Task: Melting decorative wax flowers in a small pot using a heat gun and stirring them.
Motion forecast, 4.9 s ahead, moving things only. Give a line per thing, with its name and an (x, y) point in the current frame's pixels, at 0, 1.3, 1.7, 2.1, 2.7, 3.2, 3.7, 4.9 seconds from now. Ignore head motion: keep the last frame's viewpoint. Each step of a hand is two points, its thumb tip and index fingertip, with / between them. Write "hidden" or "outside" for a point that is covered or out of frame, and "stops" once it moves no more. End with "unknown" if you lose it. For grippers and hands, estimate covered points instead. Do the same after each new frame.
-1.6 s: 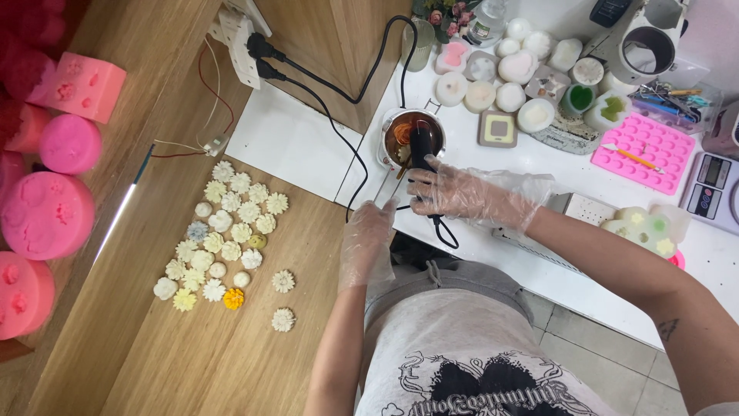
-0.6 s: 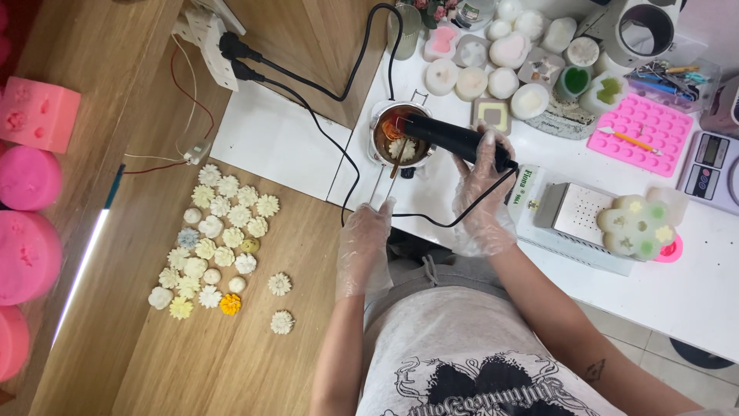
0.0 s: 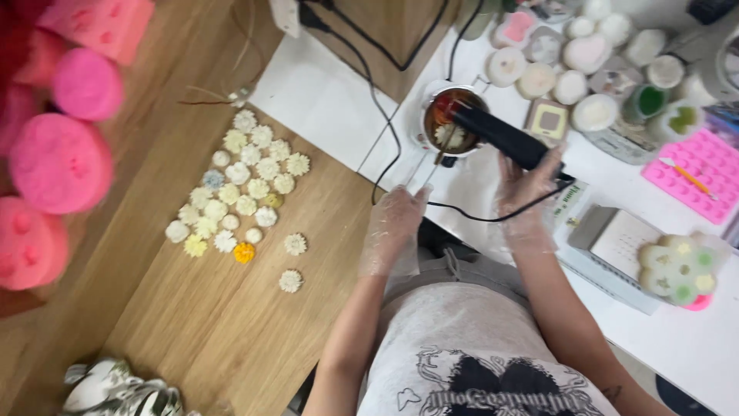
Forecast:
black heat gun: (506, 138) (506, 133) (513, 130) (516, 127) (522, 119) (490, 83) (464, 84) (424, 88)
left hand: (426, 189)/(407, 204) (429, 181)/(405, 199) (419, 185)/(398, 203) (412, 189)/(391, 207) (422, 181)/(374, 176) (439, 173)/(418, 165) (442, 182)/(430, 167) (417, 176)/(394, 160)
right hand: (561, 148)/(538, 141) (565, 125)/(543, 129) (562, 118)/(547, 122) (560, 107)/(543, 113) (570, 99)/(556, 107) (489, 57)/(494, 59) (458, 58)/(470, 57) (389, 78)/(404, 63)

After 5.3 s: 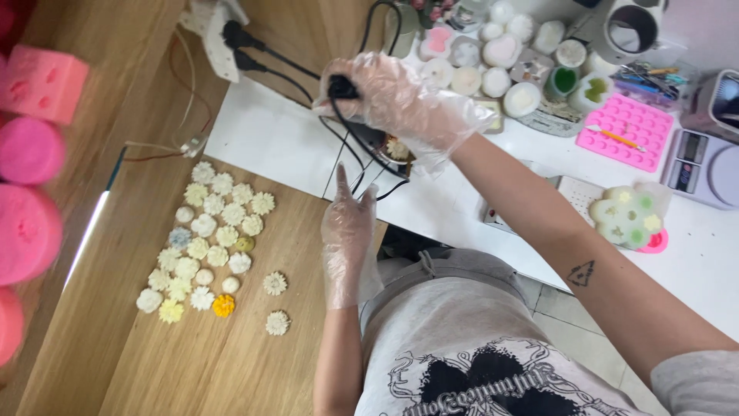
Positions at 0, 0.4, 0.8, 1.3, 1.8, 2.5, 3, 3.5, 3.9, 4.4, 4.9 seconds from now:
black heat gun: (352, 110) (328, 156) (337, 165) (351, 181) (349, 189) (349, 198) (355, 197) (438, 135) (447, 115) (444, 110) (449, 115)
left hand: (376, 191)/(337, 166) (370, 178)/(358, 184) (355, 215)/(350, 207) (350, 220)/(340, 215) (347, 227)/(336, 222) (332, 207)/(329, 192) (330, 218)/(329, 207) (378, 204)/(351, 187) (373, 213)/(344, 192) (370, 205)/(351, 190) (369, 197)/(354, 190)
right hand: (322, 108)/(337, 87) (320, 170)/(319, 131) (323, 204)/(304, 154) (348, 217)/(321, 187) (343, 224)/(317, 198) (337, 219)/(314, 211) (340, 214)/(317, 210) (414, 149)/(428, 123) (444, 103)/(453, 97) (442, 93)/(441, 94) (447, 101)/(447, 100)

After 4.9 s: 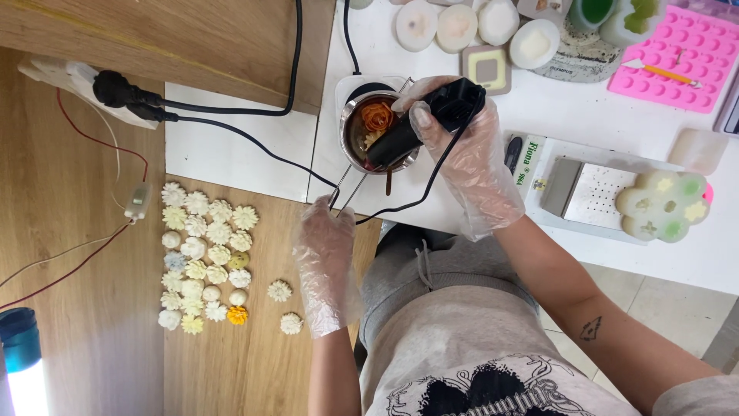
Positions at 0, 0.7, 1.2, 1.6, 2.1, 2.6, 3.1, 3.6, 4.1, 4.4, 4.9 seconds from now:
black heat gun: (420, 124) (415, 107) (428, 116) (429, 117) (447, 116) (437, 89) (419, 103) (401, 115) (397, 110) (412, 100) (419, 91)
right hand: (414, 109)/(416, 96) (417, 92)/(436, 74) (407, 103)/(419, 90) (405, 98)/(419, 88) (436, 88)/(451, 76) (442, 76)/(464, 56) (427, 76)/(436, 65) (407, 86)/(411, 76) (402, 89)/(405, 75) (416, 79)/(423, 67) (435, 63)/(442, 44)

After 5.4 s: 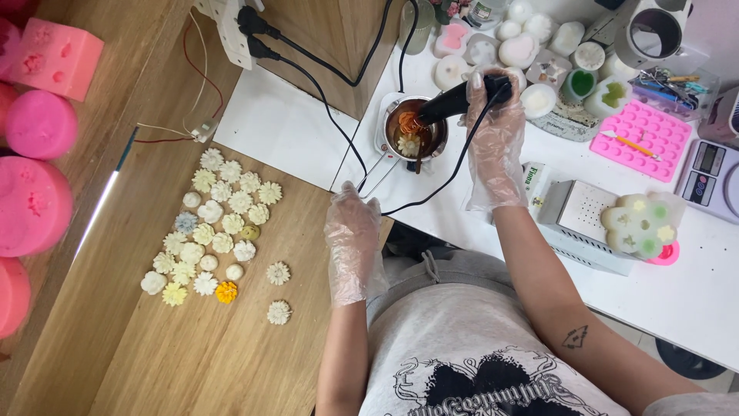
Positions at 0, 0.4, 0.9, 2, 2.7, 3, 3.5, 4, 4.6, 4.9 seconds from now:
black heat gun: (462, 98) (461, 106) (461, 107) (459, 107) (454, 111) (462, 108) (458, 105) (456, 115) (454, 106) (470, 111)
right hand: (476, 76)/(480, 76) (472, 87)/(477, 87) (473, 90)/(481, 85) (471, 90)/(478, 86) (462, 93)/(469, 86) (471, 93)/(479, 86) (470, 89)/(479, 85) (465, 99)/(472, 92) (470, 89)/(477, 84) (478, 93)/(483, 88)

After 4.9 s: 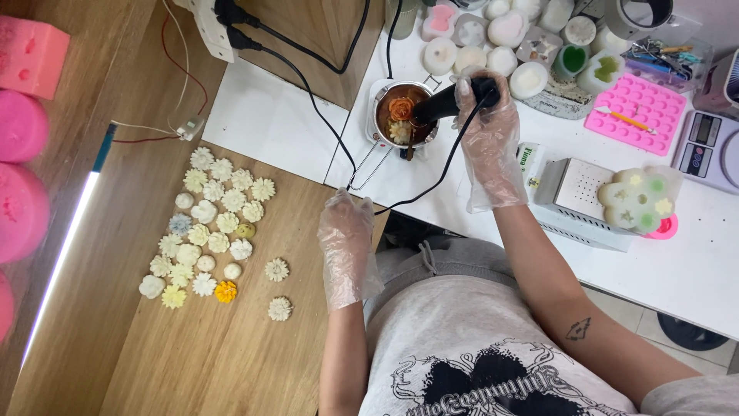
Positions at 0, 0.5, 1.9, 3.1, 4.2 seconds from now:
black heat gun: (453, 101) (445, 92) (454, 81) (434, 89) (312, 113)
left hand: (366, 199)/(343, 196) (368, 198)/(341, 187) (371, 199)/(344, 186) (370, 202)/(341, 194) (289, 207)/(273, 213)
right hand: (459, 82)/(464, 77) (456, 67)/(459, 62) (463, 52)/(464, 49) (481, 48)/(490, 37) (344, 106)/(332, 116)

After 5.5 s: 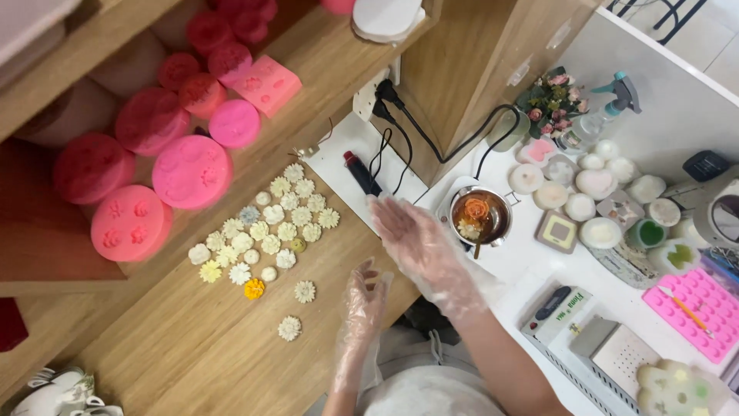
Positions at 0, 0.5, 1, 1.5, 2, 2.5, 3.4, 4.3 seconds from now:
wooden stirring stick: (478, 244) (478, 244) (497, 243) (520, 210) (505, 199) (503, 203) (500, 209) (492, 210)
left hand: (387, 280)/(370, 263) (439, 262)/(421, 264) (456, 250)/(441, 238) (463, 240)/(447, 229) (455, 245)/(438, 231) (453, 250)/(437, 239) (450, 254)/(439, 224) (447, 252)/(440, 227)
right hand: (406, 203)/(389, 200) (517, 270)/(538, 240) (489, 251)/(491, 237) (524, 204)/(519, 203) (511, 200)/(502, 203) (508, 194)/(500, 205) (511, 193)/(500, 204) (505, 196)/(495, 207)

